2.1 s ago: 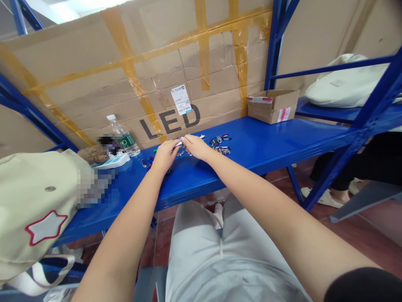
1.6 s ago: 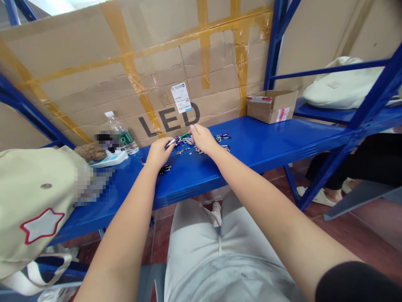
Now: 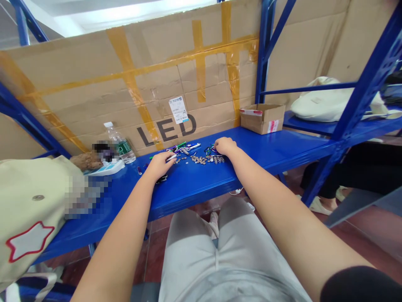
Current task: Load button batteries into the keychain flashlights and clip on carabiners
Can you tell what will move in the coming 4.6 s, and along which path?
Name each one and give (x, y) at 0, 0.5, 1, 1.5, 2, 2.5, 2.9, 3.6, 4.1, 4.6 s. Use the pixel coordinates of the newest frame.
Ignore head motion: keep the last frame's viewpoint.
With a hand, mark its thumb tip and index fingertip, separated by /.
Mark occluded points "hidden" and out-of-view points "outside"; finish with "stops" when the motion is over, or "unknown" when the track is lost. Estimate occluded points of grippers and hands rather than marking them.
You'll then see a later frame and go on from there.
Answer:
silver keychain flashlight: (171, 158) (171, 158) (174, 155) (177, 155) (178, 156) (181, 157) (179, 157) (170, 152) (178, 156) (178, 156)
silver carabiner: hidden (217, 147) (196, 147) (185, 153) stops
left hand: (177, 158)/(177, 158) (176, 159)/(177, 158) (179, 155)/(179, 156) (183, 154)/(178, 161) (184, 154)/(181, 161) (188, 156)/(188, 163) (182, 148)/(184, 162) (176, 149)/(173, 156) (185, 155)/(183, 155) (183, 156)/(184, 152)
right hand: (217, 148)/(215, 147) (216, 148)/(221, 143) (197, 147)/(198, 151) (186, 157)/(188, 158) (188, 160)/(188, 157) (187, 155)/(188, 158) (185, 158)/(187, 157) (189, 152)/(189, 150) (188, 156)/(190, 159) (185, 153)/(187, 156)

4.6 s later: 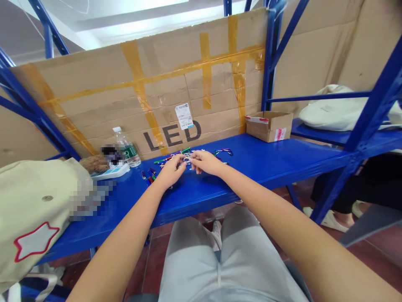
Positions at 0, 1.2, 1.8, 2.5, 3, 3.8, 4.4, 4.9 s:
silver keychain flashlight: (182, 162) (190, 158) stops
black keychain flashlight: hidden hidden hidden (164, 179) (182, 169) (178, 163) stops
left hand: (186, 163)/(188, 158) (178, 157)/(180, 154) (173, 167)/(175, 167) (173, 174)/(173, 174) (185, 164)/(184, 164) (180, 165)/(182, 159) (181, 165)/(185, 158) (181, 165)/(183, 162)
right hand: (189, 159)/(191, 162) (196, 156)/(195, 155) (198, 161)/(194, 160) (201, 161)/(200, 165) (203, 169)/(203, 168) (199, 170)/(197, 168) (200, 168)/(199, 168) (199, 167)/(199, 167)

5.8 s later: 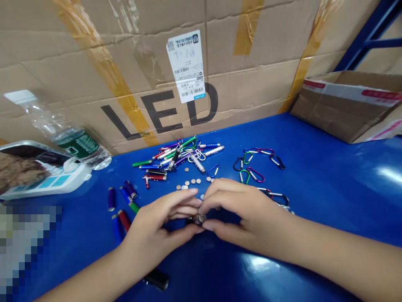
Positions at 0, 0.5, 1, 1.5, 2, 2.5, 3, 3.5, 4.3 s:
black keychain flashlight: (194, 219) (193, 222) (190, 221) (194, 223) (193, 223) (196, 225) (195, 230) (196, 224) (198, 228)
silver button battery: hidden hidden hidden hidden hidden (217, 208) (201, 233) (200, 224) (203, 229)
left hand: (197, 229)/(201, 193) (197, 230)/(201, 198) (195, 224)/(201, 211) (198, 226)/(205, 212) (197, 224)/(206, 212) (202, 229)/(205, 223) (202, 231)/(209, 229) (200, 228)/(204, 222) (201, 232)/(207, 226)
right hand: (207, 221)/(201, 219) (218, 214)/(210, 213) (216, 224)/(205, 229) (217, 224)/(209, 228) (217, 228)/(209, 231) (220, 209)/(219, 209) (208, 234)/(200, 231) (221, 197)/(216, 194) (218, 198)/(212, 198)

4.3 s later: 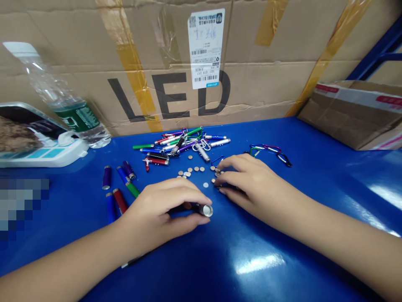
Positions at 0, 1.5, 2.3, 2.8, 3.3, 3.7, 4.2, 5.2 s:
black keychain flashlight: (202, 209) (196, 194) (195, 196) (202, 204) (201, 205) (204, 206) (211, 206) (212, 206)
silver flashlight end cap: hidden hidden (259, 181) (219, 199) (215, 202) (215, 204) stops
silver button battery: (214, 180) (200, 193) (200, 196) (209, 203) hidden hidden hidden hidden
left hand: (205, 214)/(213, 207) (199, 200)/(203, 194) (199, 203)/(201, 197) (202, 208)/(210, 203) (199, 206)/(221, 199) (205, 208)/(215, 201) (200, 214)/(211, 207) (202, 209)/(218, 204)
right hand: (222, 186)/(215, 185) (229, 181)/(220, 179) (266, 182)/(263, 183) (232, 198)/(231, 205) (223, 205)/(221, 212) (226, 203)/(220, 212) (217, 205)/(224, 223) (214, 195)/(231, 231)

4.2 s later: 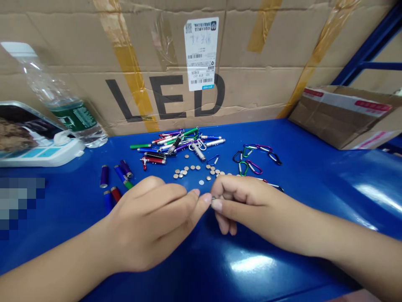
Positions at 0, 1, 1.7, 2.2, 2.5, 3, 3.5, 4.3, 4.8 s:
black keychain flashlight: (205, 200) (206, 199) (200, 201) (200, 201) (191, 206) (182, 191) (183, 196) (179, 201) (183, 211)
black carabiner: (274, 158) (274, 158) (274, 158) (274, 158) (274, 158) (274, 155) (270, 151) (200, 201) (204, 207)
silver flashlight end cap: (212, 200) (211, 199) (208, 200) (209, 199) (206, 205) (200, 188) (201, 193) (189, 196) (194, 206)
left hand: (194, 206)/(205, 201) (197, 202)/(211, 198) (199, 203)/(209, 200) (200, 201)/(206, 197) (205, 207)/(209, 205) (194, 200)/(193, 187) (200, 203)/(197, 190) (202, 199)/(195, 202) (207, 211)/(196, 224)
right hand: (210, 199)/(216, 215) (208, 190)/(223, 222) (209, 199)/(222, 218) (207, 194)/(217, 215) (208, 208)/(217, 217) (268, 153)/(279, 154) (270, 154)/(274, 157) (200, 212)/(205, 208) (205, 223)/(209, 218)

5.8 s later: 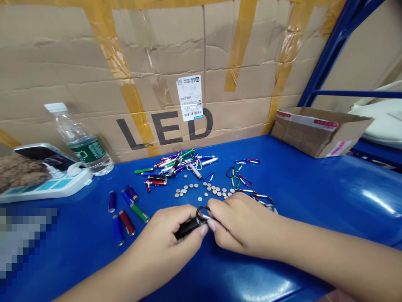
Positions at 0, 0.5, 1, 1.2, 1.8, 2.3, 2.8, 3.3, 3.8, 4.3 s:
black keychain flashlight: (188, 227) (198, 222) (189, 215) (180, 184) (175, 166) hidden hidden hidden hidden hidden
black keychain flashlight: hidden hidden hidden (154, 237) (154, 237) (167, 221) (181, 220) (190, 221) (187, 226) (184, 219)
black carabiner: (203, 215) (204, 212) (206, 208) (202, 184) hidden hidden hidden hidden hidden hidden
silver flashlight end cap: (200, 220) (203, 219) (197, 211) hidden hidden hidden hidden hidden hidden hidden
silver button battery: hidden hidden hidden hidden hidden (230, 210) (218, 206) (196, 219) (197, 222) (190, 216)
left hand: (202, 224)/(199, 237) (207, 221)/(198, 247) (199, 209)/(203, 204) (190, 183)/(190, 184) (159, 186)/(158, 188) (175, 226)/(177, 220) (187, 228)/(187, 223) (193, 228)/(194, 223) (191, 230)/(194, 227) (184, 225)/(188, 221)
right hand: (209, 221)/(214, 220) (208, 220)/(214, 220) (206, 218)/(217, 226) (208, 194)/(209, 195) (230, 187)/(225, 192) (233, 208)/(233, 209) (221, 207)/(220, 209) (204, 221)/(199, 221) (204, 222)/(205, 226) (203, 203)/(197, 202)

